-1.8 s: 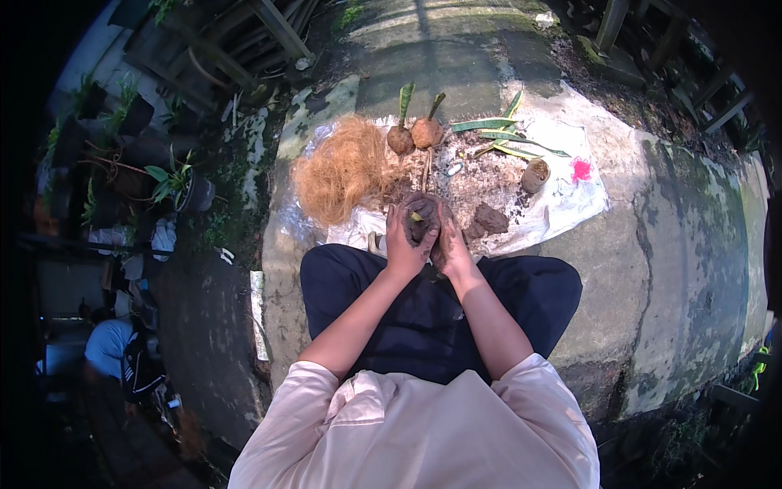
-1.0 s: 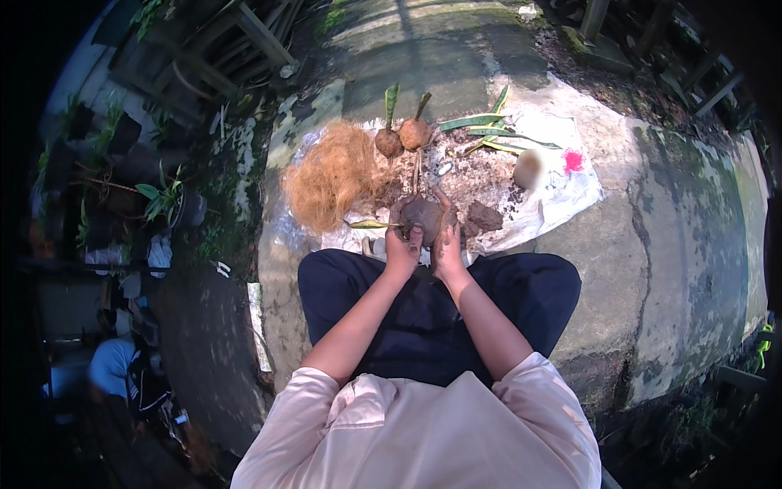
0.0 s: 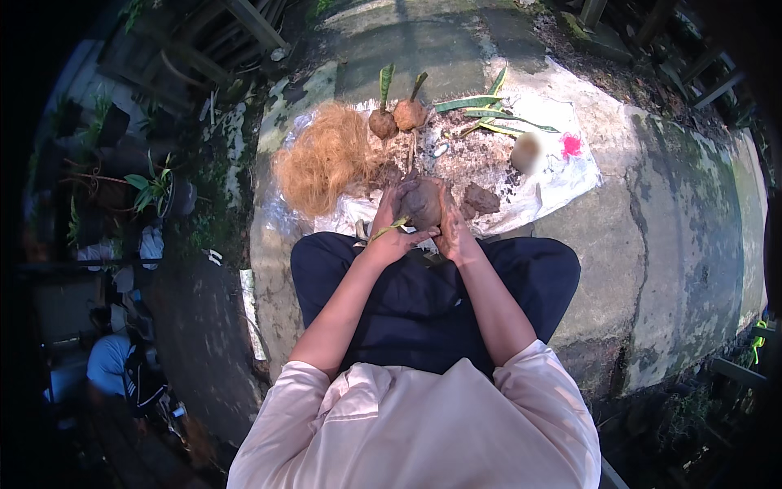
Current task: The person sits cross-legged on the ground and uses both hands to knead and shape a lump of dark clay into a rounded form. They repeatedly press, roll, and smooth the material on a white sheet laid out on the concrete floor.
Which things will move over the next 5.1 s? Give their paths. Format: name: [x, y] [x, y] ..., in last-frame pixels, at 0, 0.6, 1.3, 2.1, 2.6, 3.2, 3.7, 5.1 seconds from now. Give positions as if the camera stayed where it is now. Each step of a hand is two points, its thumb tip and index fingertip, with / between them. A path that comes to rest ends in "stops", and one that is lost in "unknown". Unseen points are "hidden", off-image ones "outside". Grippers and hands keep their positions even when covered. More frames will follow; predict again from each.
dark clay ball with snake plant leaf: [420, 204] [415, 200] [409, 202] [413, 195] [409, 199] [406, 192] [412, 193] [427, 203]
left hand: [436, 232]/[413, 186] [419, 211]/[402, 176] [393, 198]/[401, 184] [423, 212]/[407, 181] [421, 226]/[407, 186] [415, 210]/[406, 179] [420, 208]/[404, 172] [432, 214]/[414, 177]
right hand: [443, 190]/[423, 183] [440, 187]/[419, 179] [409, 224]/[413, 181] [407, 219]/[427, 176] [415, 232]/[425, 171] [429, 204]/[423, 176] [447, 191]/[424, 175] [451, 188]/[423, 186]

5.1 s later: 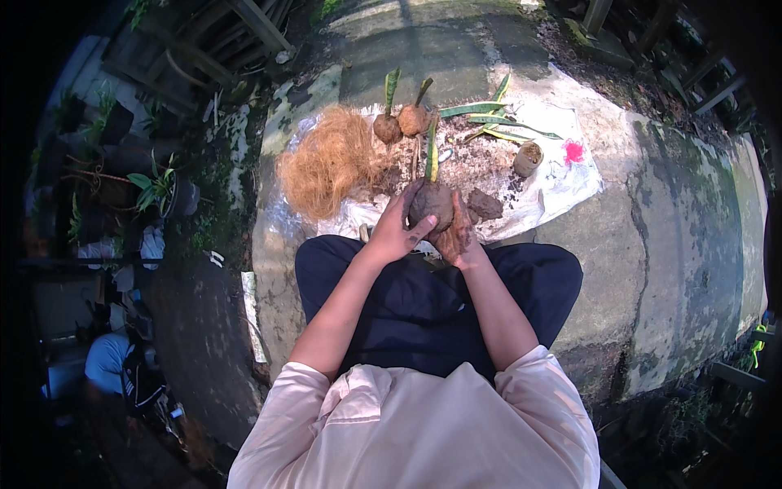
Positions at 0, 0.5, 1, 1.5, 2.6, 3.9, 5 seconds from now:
dark clay ball with snake plant leaf: [431, 208] [433, 208] [425, 213] [425, 211] [426, 209] [396, 201] [394, 199]
left hand: [436, 219]/[419, 182] [428, 209]/[418, 183] [418, 210]/[416, 188] [414, 206]/[415, 189] [434, 215]/[407, 174] [346, 188]/[389, 175] [350, 180]/[397, 164]
right hand: [455, 194]/[427, 191] [457, 193]/[429, 189] [450, 200]/[426, 185] [434, 209]/[427, 190] [454, 199]/[433, 184] [437, 203]/[430, 180] [394, 214]/[401, 172]

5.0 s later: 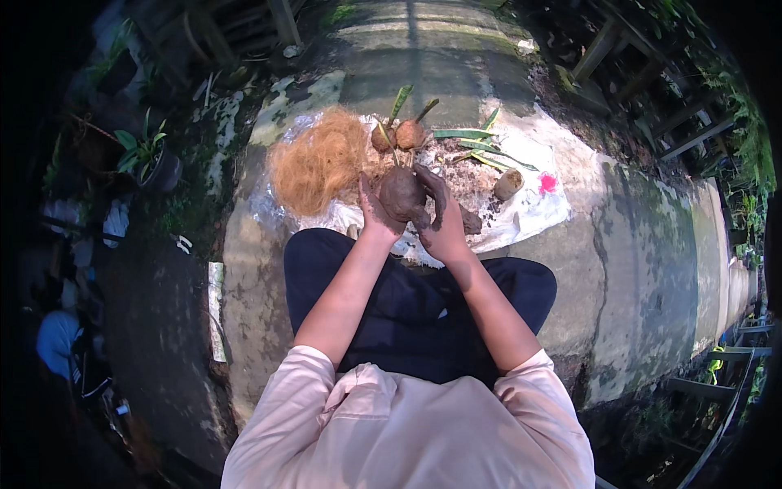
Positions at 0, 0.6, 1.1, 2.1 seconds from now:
dark clay ball with snake plant leaf: [402, 194] [406, 201] [416, 197] [432, 208]
left hand: [359, 172]/[403, 165] [353, 170]/[395, 155] [359, 171]/[395, 161] [411, 176]/[422, 169]
right hand: [408, 205]/[419, 168] [388, 223]/[420, 171] [399, 215]/[422, 173] [444, 200]/[442, 174]

